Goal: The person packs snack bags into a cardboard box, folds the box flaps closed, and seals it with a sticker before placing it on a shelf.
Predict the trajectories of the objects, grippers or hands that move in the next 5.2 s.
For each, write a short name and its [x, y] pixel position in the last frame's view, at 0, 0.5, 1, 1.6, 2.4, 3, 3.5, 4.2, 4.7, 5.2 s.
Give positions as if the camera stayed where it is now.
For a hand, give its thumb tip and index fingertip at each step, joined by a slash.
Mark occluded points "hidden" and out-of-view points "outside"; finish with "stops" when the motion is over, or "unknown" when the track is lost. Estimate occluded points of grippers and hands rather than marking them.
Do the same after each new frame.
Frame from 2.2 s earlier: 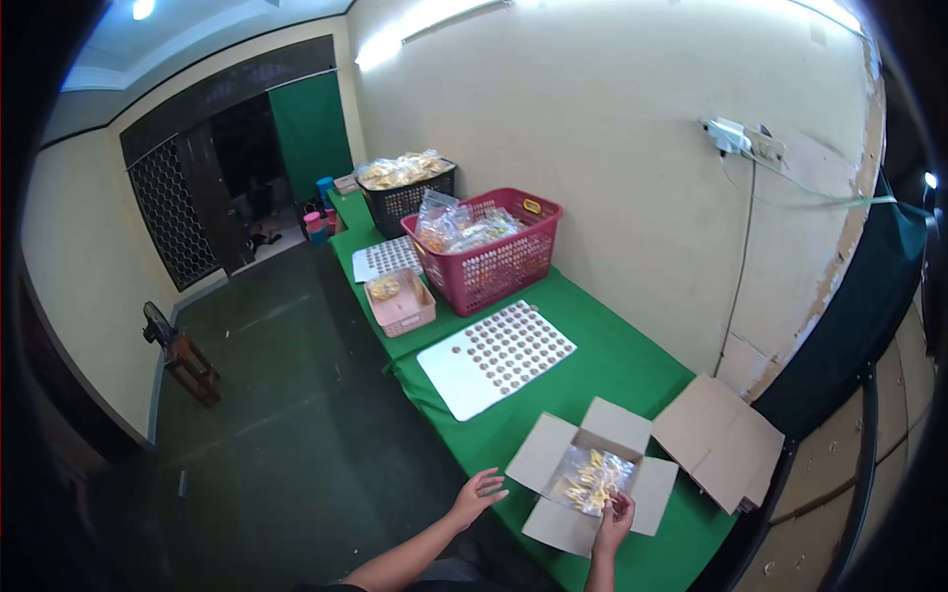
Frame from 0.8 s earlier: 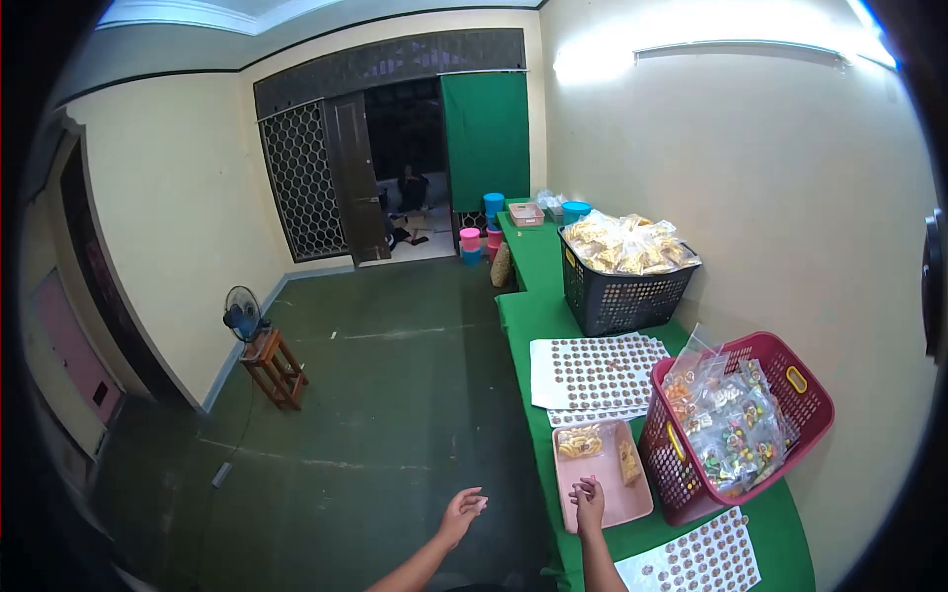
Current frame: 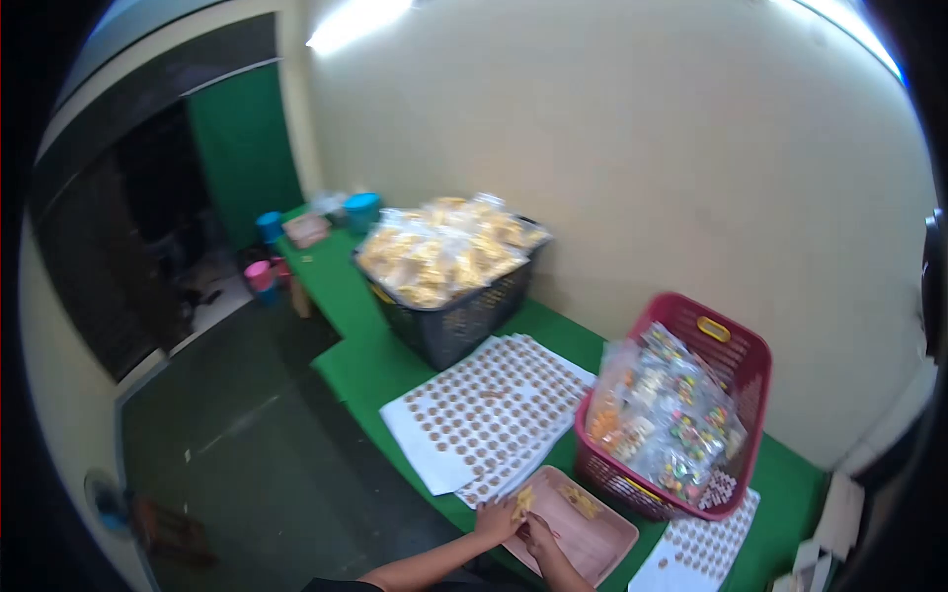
clear bag of yellow snack sticks: [521, 502] [560, 526] [629, 562] outside hidden hidden hidden hidden hidden hidden
left hand: [522, 519]/[514, 496] [553, 539]/[568, 526] [619, 560]/[625, 547] outside unknown
right hand: [521, 513]/[520, 511] [563, 535]/[563, 529] [625, 577]/[636, 565] outside unknown

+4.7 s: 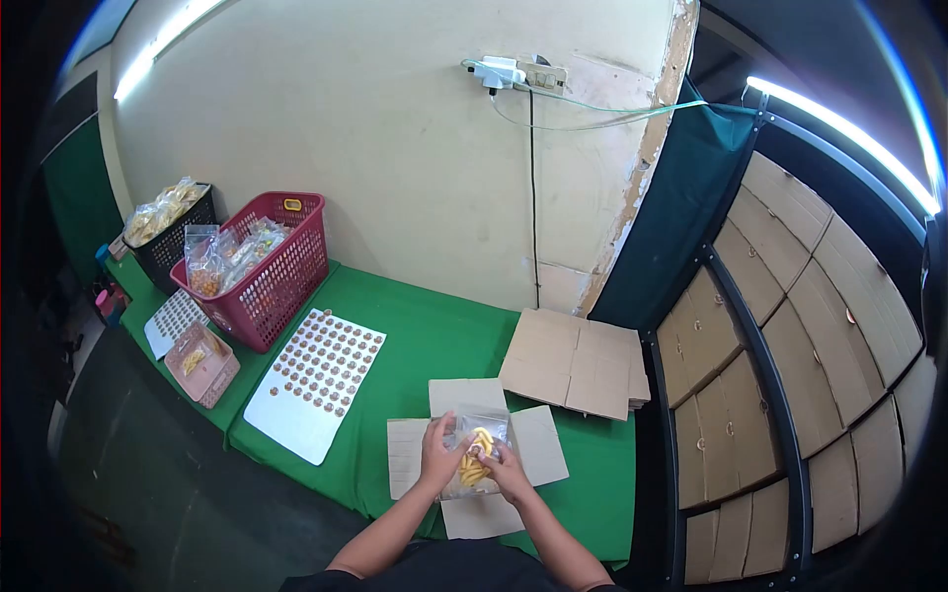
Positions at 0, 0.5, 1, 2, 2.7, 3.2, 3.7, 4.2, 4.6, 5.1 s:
left hand: [467, 434]/[461, 424] [467, 450]/[467, 453] [458, 447]/[445, 447] [488, 478]/[477, 454] [446, 465]/[428, 445] [407, 485]/[398, 467] [284, 481]/[281, 468] [177, 431]/[176, 425] [153, 380]/[155, 378] [184, 354]/[182, 346]
right hand: [479, 454]/[484, 440] [471, 455]/[482, 446] [484, 471]/[497, 444] [493, 471]/[492, 450] [536, 454]/[539, 441] [463, 469]/[468, 451] [341, 433]/[343, 423] [236, 389]/[237, 382] [199, 361]/[199, 355] [197, 362]/[207, 361]

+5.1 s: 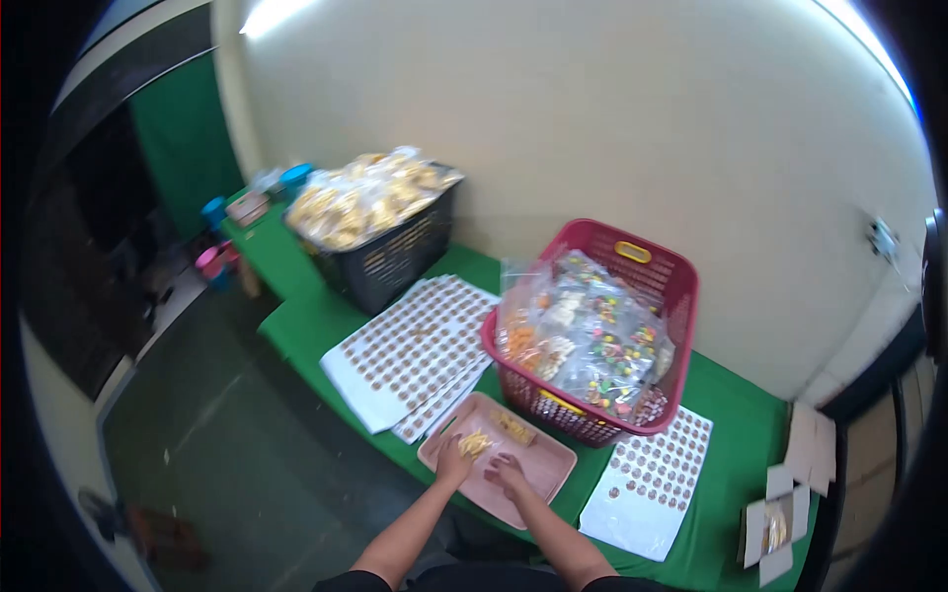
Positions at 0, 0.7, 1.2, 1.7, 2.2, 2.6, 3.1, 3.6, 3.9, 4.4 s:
clear bag of yellow snack sticks: [472, 444] [515, 470] [646, 536] [736, 565] [769, 549] [779, 532] stops
left hand: [469, 452]/[459, 436] [517, 466]/[519, 464] [667, 535]/[665, 528] [755, 564]/[755, 557] [792, 531]/[790, 529] [802, 511]/[797, 513] [801, 501]/[797, 504] [800, 495]/[795, 500] [795, 495]/[787, 502] [803, 506]/[798, 505]
right hand: [492, 461]/[498, 453] [530, 480]/[554, 463] [665, 546]/[671, 536] [749, 574]/[753, 570] [794, 540]/[793, 538] [802, 511]/[799, 511] [802, 503]/[797, 504] [808, 496]/[803, 498] [810, 497]/[808, 496] [803, 509]/[802, 506]

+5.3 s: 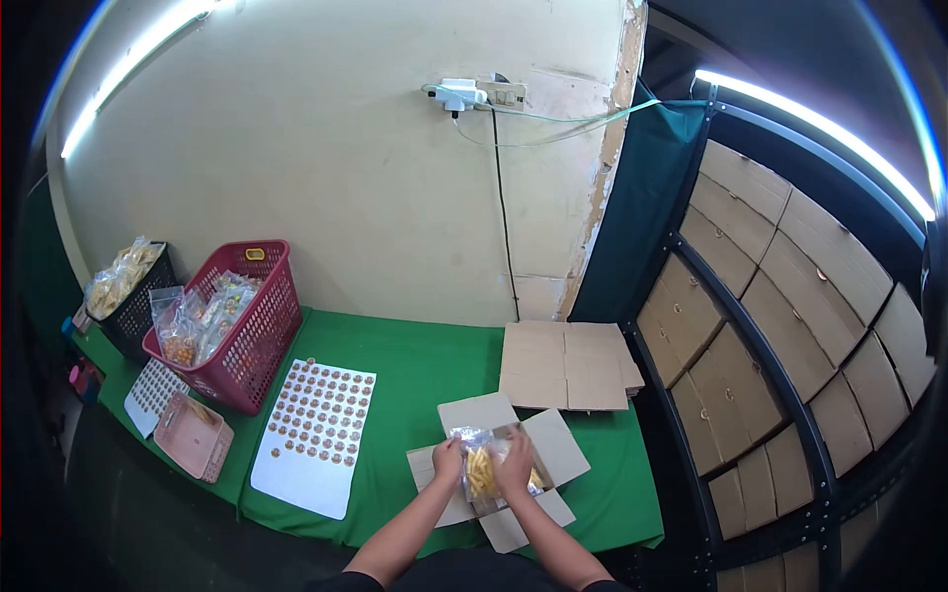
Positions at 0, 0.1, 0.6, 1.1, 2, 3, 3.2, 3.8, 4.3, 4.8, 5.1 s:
left hand: [459, 434]/[467, 439] [471, 433]/[478, 437] [479, 456]/[483, 455] [469, 462]/[474, 462] [469, 467]/[450, 461] [439, 506]/[423, 499] [458, 487]/[456, 479] [491, 504]/[471, 478] [451, 427]/[426, 420] [487, 481]/[484, 465] [489, 483]/[479, 461]
right hand: [496, 446]/[511, 433] [478, 470]/[491, 443] [486, 464]/[492, 454] [481, 473]/[484, 463] [500, 492]/[505, 454] [573, 520]/[550, 492] [565, 520]/[550, 506] [564, 454]/[582, 432] [519, 503]/[521, 480] [517, 503]/[520, 482] [520, 494]/[523, 476]

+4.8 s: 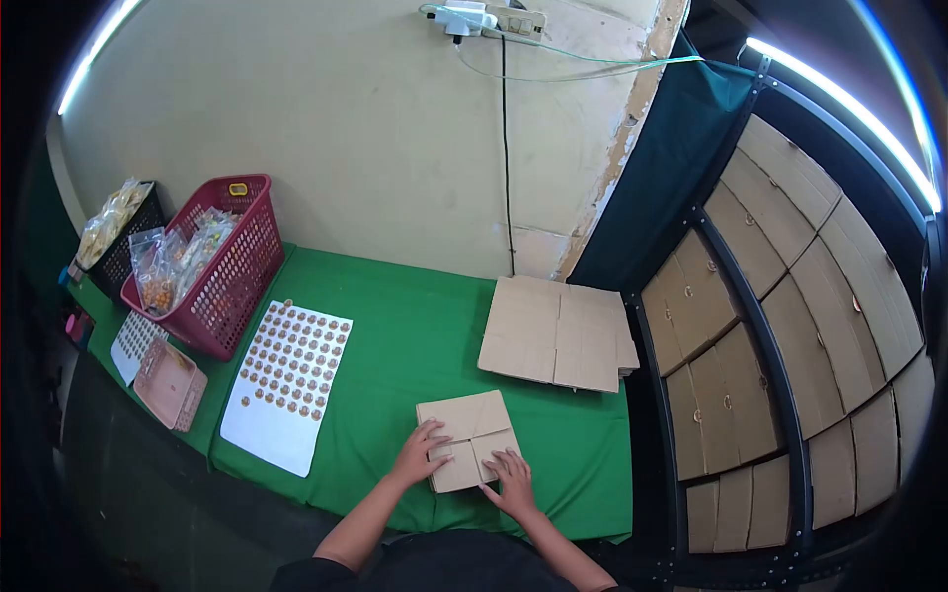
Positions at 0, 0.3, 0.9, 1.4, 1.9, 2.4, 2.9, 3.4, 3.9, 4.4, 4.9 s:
small cardboard box: [468, 440] [468, 439] [489, 446] [492, 446] [494, 450] [497, 451] [498, 450] stops
left hand: [452, 458]/[451, 441] [454, 461]/[446, 436] [468, 503]/[457, 472] [425, 449]/[424, 445] [446, 455]/[438, 420] [468, 482]/[486, 451] [477, 469]/[480, 450] [482, 467]/[489, 444] [480, 470]/[488, 445] [486, 466]/[494, 442] [489, 463]/[497, 441]
right hand: [482, 486]/[487, 463] [486, 477]/[492, 457] [501, 455]/[501, 405] [468, 458]/[474, 440] [462, 458]/[473, 446] [473, 461]/[481, 455] [484, 463]/[488, 462] [488, 468]/[493, 464] [485, 466]/[492, 460] [483, 478]/[492, 460] [483, 480]/[495, 461]

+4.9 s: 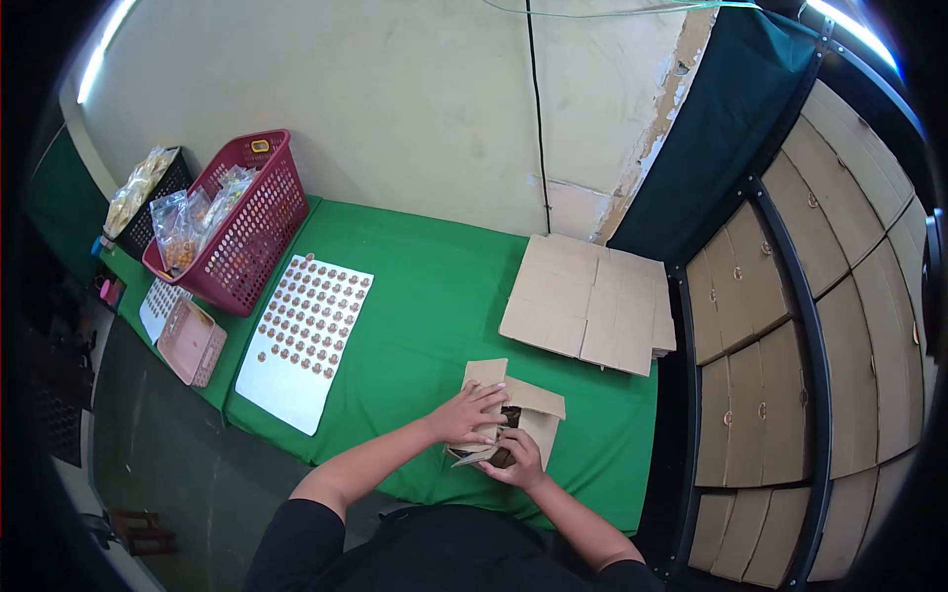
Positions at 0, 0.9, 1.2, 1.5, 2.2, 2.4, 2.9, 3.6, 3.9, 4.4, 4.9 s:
small cardboard box: [510, 426] [511, 423] [506, 423] [505, 426] [437, 421] [439, 409] [441, 389] [434, 385] stops
left hand: [492, 444]/[505, 420] [485, 419]/[493, 389] [468, 411]/[470, 385] unknown
right hand: [482, 462]/[497, 444] [490, 449]/[493, 434] [492, 438]/[516, 406] [526, 436]/[562, 408] [471, 427]/[495, 403] [472, 416]/[496, 391] [475, 388]/[496, 366] [267, 346]/[269, 338] stops

